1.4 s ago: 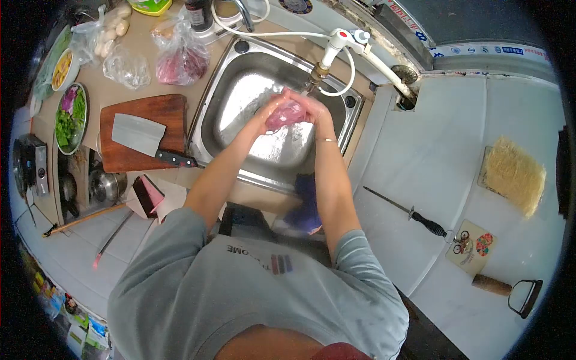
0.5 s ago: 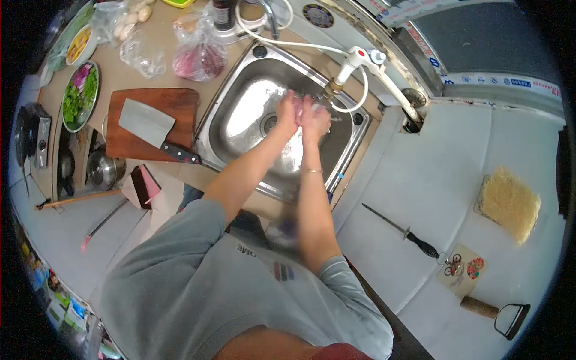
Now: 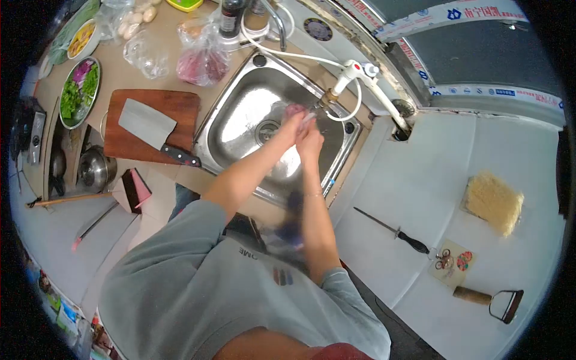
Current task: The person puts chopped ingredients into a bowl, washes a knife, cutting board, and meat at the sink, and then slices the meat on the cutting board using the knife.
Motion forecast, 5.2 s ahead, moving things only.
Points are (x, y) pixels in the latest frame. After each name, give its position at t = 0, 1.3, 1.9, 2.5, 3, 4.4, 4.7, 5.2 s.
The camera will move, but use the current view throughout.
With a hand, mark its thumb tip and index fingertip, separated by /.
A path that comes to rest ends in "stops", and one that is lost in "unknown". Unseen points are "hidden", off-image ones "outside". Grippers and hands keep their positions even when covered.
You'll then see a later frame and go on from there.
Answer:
large piece of raw pink meat: (295, 114) (281, 143) (261, 143) (276, 149) (292, 150) (117, 124) (124, 119) (136, 138)
steel cleaver with black handle: (152, 127) (152, 127) (152, 127) (152, 127) (152, 127) (153, 126) (180, 116) (186, 125)
left hand: (306, 113)/(305, 110) (286, 142)/(292, 119) (261, 124)/(273, 129) (282, 126)/(292, 133) (292, 132)/(301, 139) (124, 121)/(122, 94) (123, 110)/(129, 99) (129, 137)/(131, 112)
right hand: (304, 125)/(305, 123) (298, 139)/(287, 136) (249, 140)/(253, 132) (255, 149)/(260, 155) (288, 143)/(287, 151) (153, 152)/(154, 129) (182, 148)/(183, 133) (191, 155)/(195, 149)

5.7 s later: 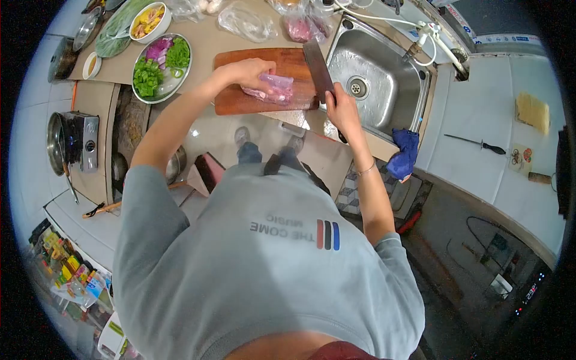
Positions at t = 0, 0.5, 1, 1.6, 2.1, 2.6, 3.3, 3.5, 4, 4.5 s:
large piece of raw pink meat: (271, 88) (264, 91) (260, 69) (277, 60) (269, 78) (273, 79) (277, 71) (281, 72) (289, 71) (277, 78)
steel cleaver with black handle: (320, 74) (318, 73) (318, 73) (322, 73) (290, 80) (256, 83) (272, 77) (275, 78) (288, 78) (276, 83)
small strip of meat trimmings: hidden hidden hidden hidden hidden hidden (243, 76) (258, 81) (241, 86) (246, 87)
left hand: (267, 98)/(269, 75) (277, 90)/(268, 81) (274, 87)/(273, 65) (270, 46)/(270, 45) (249, 80)/(247, 81) (247, 83)/(245, 83) (241, 76)/(245, 72) (257, 87)/(261, 83) (226, 84)/(224, 76) (245, 92)/(245, 86)
right hand: (328, 93)/(334, 93) (328, 93)/(332, 89) (323, 94)/(330, 91) (328, 93)/(333, 91) (304, 110)/(309, 104) (270, 111)/(272, 104) (287, 102)/(292, 98) (293, 103)/(297, 99) (301, 104)/(303, 99) (297, 104)/(298, 100)

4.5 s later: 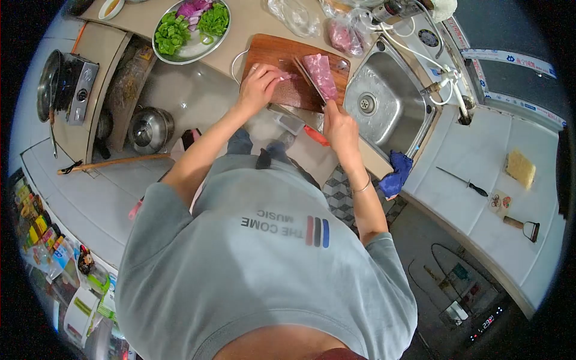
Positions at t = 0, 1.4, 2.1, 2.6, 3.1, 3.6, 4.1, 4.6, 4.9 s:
steel cleaver with black handle: (311, 82) (292, 87) (306, 72) (269, 68) (291, 77) (261, 65) (277, 84) (296, 70) (274, 79)
small strip of meat trimmings: (282, 76) (267, 69) (270, 71) (274, 69) (266, 69) (269, 67) (267, 68) stops
left hand: (278, 81)/(281, 75) (272, 87)/(276, 75) (271, 88)/(274, 76) (272, 89)/(275, 73) (267, 90)/(270, 75) (267, 90)/(272, 75) (264, 87)/(267, 71) (264, 86)/(265, 74) (263, 85)/(266, 69)
right hand: (328, 109)/(330, 106) (318, 119)/(317, 111) (314, 104)/(315, 98) (291, 98)/(291, 92) (310, 112)/(312, 104) (285, 93)/(286, 86) (299, 111)/(299, 107) (307, 101)/(308, 97) (294, 107)/(296, 102)

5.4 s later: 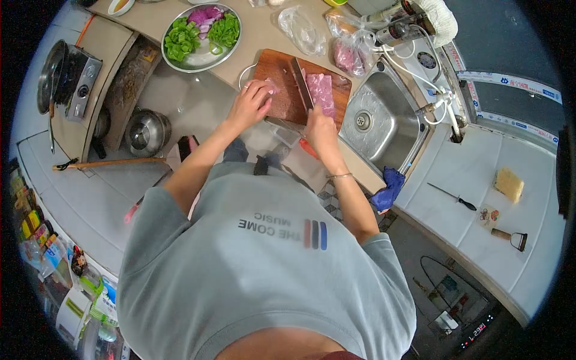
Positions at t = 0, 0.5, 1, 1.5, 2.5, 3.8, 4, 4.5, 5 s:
large piece of raw pink meat: (321, 94) (321, 94) (321, 94) (326, 105) (251, 71) (277, 94) stops
steel cleaver with black handle: (302, 86) (267, 74) (321, 94) (363, 121) (294, 90) (314, 110) (314, 110) (309, 86) (313, 107)
small strip of meat trimmings: (270, 86) (279, 82) (287, 78) hidden hidden hidden hidden hidden hidden
left hand: (270, 101)/(272, 91) (268, 101)/(269, 91) (284, 90)/(284, 80) (313, 102)/(321, 83) (245, 67)/(239, 57) (295, 104)/(303, 94) stops
right hand: (310, 115)/(312, 115) (284, 101)/(287, 97) (328, 119)/(331, 114) (362, 143)/(364, 146) (298, 110)/(299, 111) (324, 146)/(327, 133) (324, 147)/(327, 133) (320, 117)/(323, 108) (326, 142)/(328, 132)

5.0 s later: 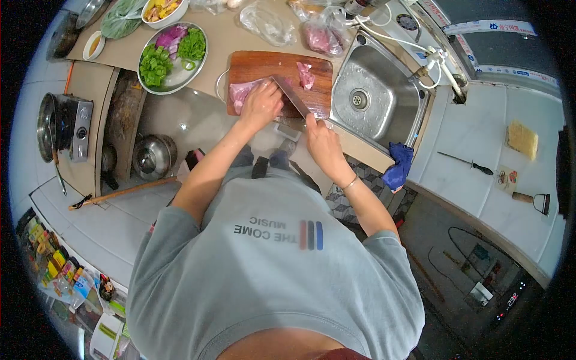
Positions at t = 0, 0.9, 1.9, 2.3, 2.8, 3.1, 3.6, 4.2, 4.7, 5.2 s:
large piece of raw pink meat: (248, 94) (248, 93) (248, 94) (258, 95) (248, 95) (250, 95) (249, 96) (259, 96) (271, 97) (259, 93)
steel cleaver with black handle: (292, 97) (289, 96) (275, 82) (303, 66) (268, 76) (284, 83) (292, 101) (288, 83) (311, 85) (306, 83)
left hand: (277, 101)/(281, 88) (276, 101)/(279, 88) (276, 102)/(280, 92) (275, 103)/(279, 88) (276, 103)/(281, 91) (275, 102)/(278, 90) (276, 103)/(279, 92) (277, 103)/(275, 86) (264, 112)/(254, 97) (252, 95)/(242, 88)
right hand: (313, 130)/(313, 120) (311, 128)/(310, 120) (297, 111)/(297, 101) (314, 92)/(317, 88) (293, 104)/(292, 92) (305, 107)/(305, 97) (317, 130)/(316, 122) (309, 107)/(310, 100) (322, 104)/(325, 105) (320, 96)/(314, 103)

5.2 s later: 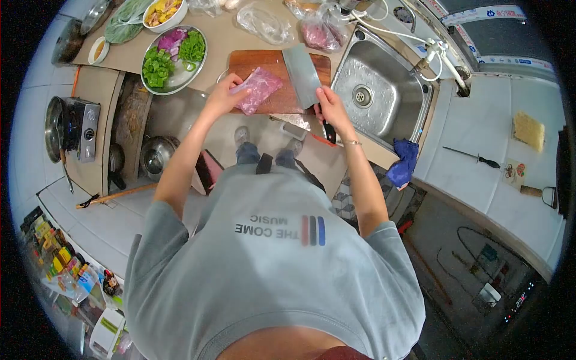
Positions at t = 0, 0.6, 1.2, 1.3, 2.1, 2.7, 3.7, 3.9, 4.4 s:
large piece of raw pink meat: (257, 90) (257, 90) (261, 84) (244, 89) (263, 93) (259, 76) (254, 70) (255, 68) (260, 76)
steel cleaver with black handle: (303, 79) (318, 73) (314, 73) (312, 73) (304, 87) (301, 83) (259, 72) (249, 64) (264, 81)
left hand: (250, 92)/(240, 86) (249, 96)/(240, 89) (262, 80)/(260, 70) (279, 71)/(282, 67) (262, 101)/(255, 88) (247, 91)/(242, 86) (258, 83)/(250, 70) stops
right hand: (317, 91)/(312, 99) (331, 83)/(328, 93) (326, 85)/(324, 93) (327, 85)/(324, 94) (314, 101)/(313, 105) (311, 107)/(316, 105) (278, 97)/(281, 95) (269, 88)/(271, 83) (280, 106)/(285, 102)

